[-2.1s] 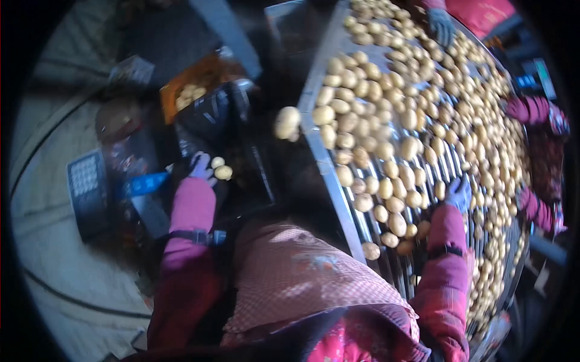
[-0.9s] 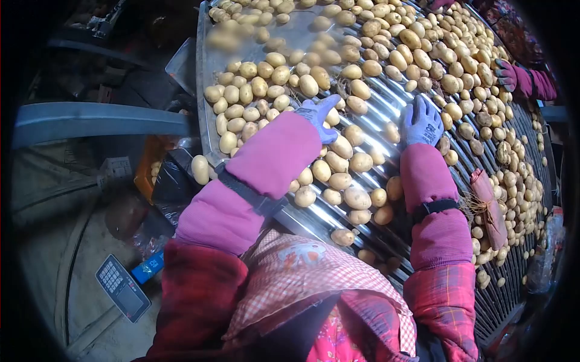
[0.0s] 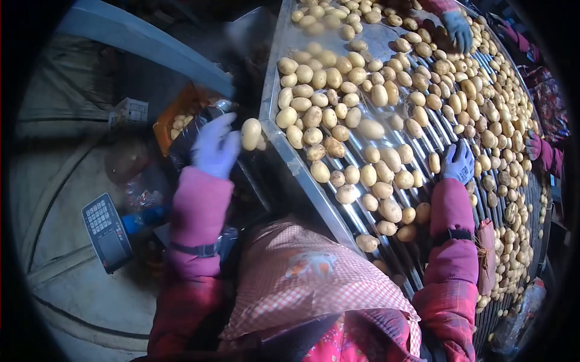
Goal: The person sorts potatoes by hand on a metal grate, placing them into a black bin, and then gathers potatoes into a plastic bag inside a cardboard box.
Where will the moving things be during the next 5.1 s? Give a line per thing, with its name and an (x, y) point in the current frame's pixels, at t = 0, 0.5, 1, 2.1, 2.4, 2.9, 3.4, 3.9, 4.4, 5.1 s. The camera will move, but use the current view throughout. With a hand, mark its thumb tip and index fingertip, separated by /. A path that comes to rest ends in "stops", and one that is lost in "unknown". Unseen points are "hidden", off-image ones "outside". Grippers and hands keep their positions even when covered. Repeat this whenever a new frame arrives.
pair of large potatoes: hidden hidden hidden hidden hidden hidden hidden hidden (479, 111) (468, 92)
left hand: (233, 132)/(230, 118) (375, 140)/(378, 119) (276, 129)/(270, 109) (291, 119)/(287, 83) (404, 122)/(412, 88) (428, 90)/(430, 77) (472, 127)/(482, 108) (459, 97)/(462, 85) (476, 126)/(484, 109) (458, 58)/(476, 76)

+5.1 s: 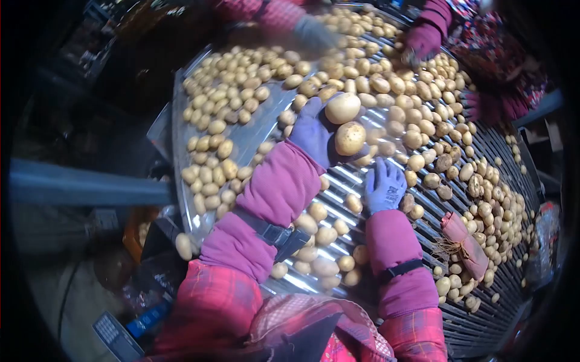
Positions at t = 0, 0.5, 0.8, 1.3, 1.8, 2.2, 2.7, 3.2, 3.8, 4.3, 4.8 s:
pair of large potatoes: (346, 123) (211, 212) (157, 270) (171, 275) hidden hidden hidden hidden hidden hidden hidden
small tan potato: hidden hidden hidden hidden hidden hidden hidden hidden (246, 219) (140, 156) hidden
left hand: (316, 95)/(351, 95) (189, 206)/(220, 187) (143, 267)/(154, 255) (166, 276)/(163, 266) (257, 280)/(254, 261) (284, 289)/(289, 266) (246, 208)/(250, 195) (238, 194)/(237, 179) (255, 254)/(255, 231) (148, 161)/(132, 145) (237, 254)/(231, 241)
right hand: (371, 172)/(380, 158) (371, 171)/(378, 158) (376, 164)/(387, 152) (382, 161)/(393, 151) (373, 173)/(377, 159) (381, 277)/(403, 255) (325, 232)/(334, 206) (393, 219)/(400, 204) stops

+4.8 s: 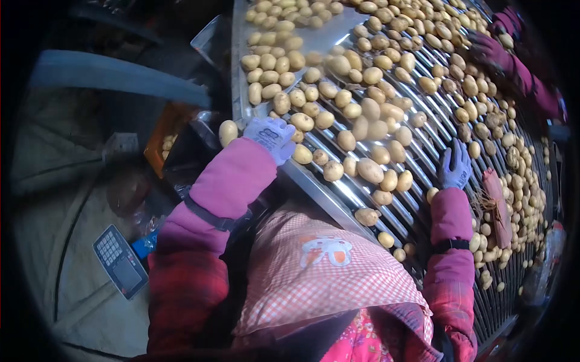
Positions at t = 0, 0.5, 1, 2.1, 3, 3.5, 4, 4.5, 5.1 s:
blemished brown potato: (295, 135) (307, 143) (320, 127) (330, 143) (324, 144) (321, 146) (327, 139) (321, 140) (333, 139)
small pale potato: hidden hidden hidden hidden hidden hidden hidden (308, 127) (327, 119)
left hand: (293, 147)/(286, 133) (314, 146)/(302, 132) (310, 112)/(321, 115) (323, 108)/(341, 113) (323, 104)/(343, 110) (323, 107)/(340, 114) (330, 106)/(345, 113) (303, 101)/(337, 108) (320, 98)/(353, 112)
right hand: (448, 150)/(455, 139) (447, 152)/(454, 140) (352, 137)/(342, 110) (421, 107)/(417, 96) (352, 69)/(355, 64) (361, 55)/(360, 62) (398, 39)/(403, 30) (461, 102)/(469, 98) (407, 66)/(420, 51)

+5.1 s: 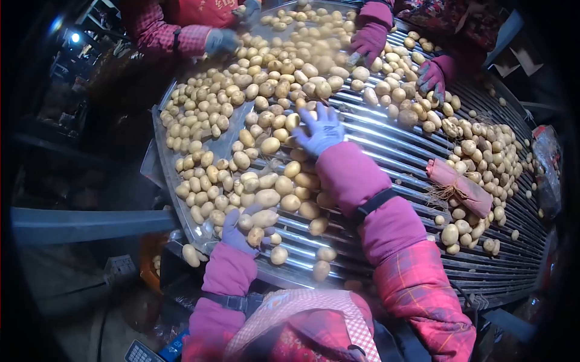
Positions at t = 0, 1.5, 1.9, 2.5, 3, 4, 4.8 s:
blemished brown potato: (256, 236) (244, 236) (247, 242) (243, 246) (264, 246) hidden hidden
long pale potato: (264, 218) (248, 219) (252, 227) (253, 233) (264, 227) hidden hidden
small pale potato: (245, 223) (230, 220) (234, 227) (237, 228) hidden hidden hidden
left hand: (232, 209)/(264, 205) (217, 212)/(242, 205) (222, 213)/(243, 201) (225, 214)/(247, 198) (253, 207)/(274, 206) (180, 190)/(184, 179) (287, 255)/(283, 239)
right hand: (295, 133)/(302, 109) (305, 139)/(310, 124) (228, 217)/(226, 191) (239, 209)/(238, 196) (233, 217)/(230, 195) (420, 209)/(421, 201) (399, 271)/(402, 278)

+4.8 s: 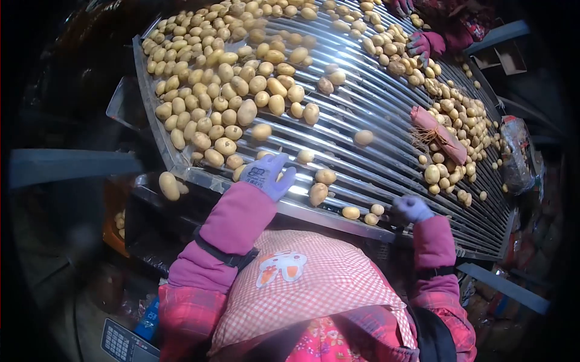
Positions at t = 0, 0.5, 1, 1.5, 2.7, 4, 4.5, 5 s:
pink bundle tied with twine: (439, 134) (439, 134) (426, 116) (315, 200) (265, 37) (393, 102) (360, 101) (380, 103)
left hand: (290, 174)/(283, 158) (284, 161)/(279, 148) (312, 173)/(302, 158) (259, 174)/(246, 158) (238, 153)/(216, 136) (267, 269)/(272, 264) (233, 165)/(232, 147) (302, 99)/(291, 83)
right hand: (392, 201)/(394, 210) (418, 129)/(425, 112) (436, 132)/(441, 116) (339, 204)/(337, 192) (286, 44)/(290, 37) (394, 103)/(399, 100) (359, 100)/(366, 98) (383, 106)/(390, 104)

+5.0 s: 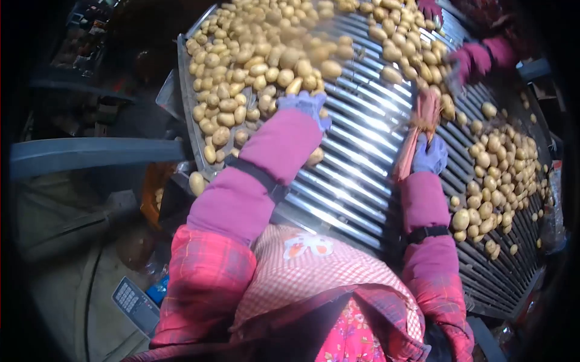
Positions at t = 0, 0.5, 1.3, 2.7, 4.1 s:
left hand: (328, 121)/(320, 102) (320, 123)/(311, 108) (322, 188)/(325, 172) (308, 186)/(314, 171) (313, 70)/(311, 52)
right hand: (421, 135)/(431, 134) (420, 134)/(431, 136) (422, 133)/(431, 133) (423, 135)/(432, 137) (421, 136)/(428, 146)

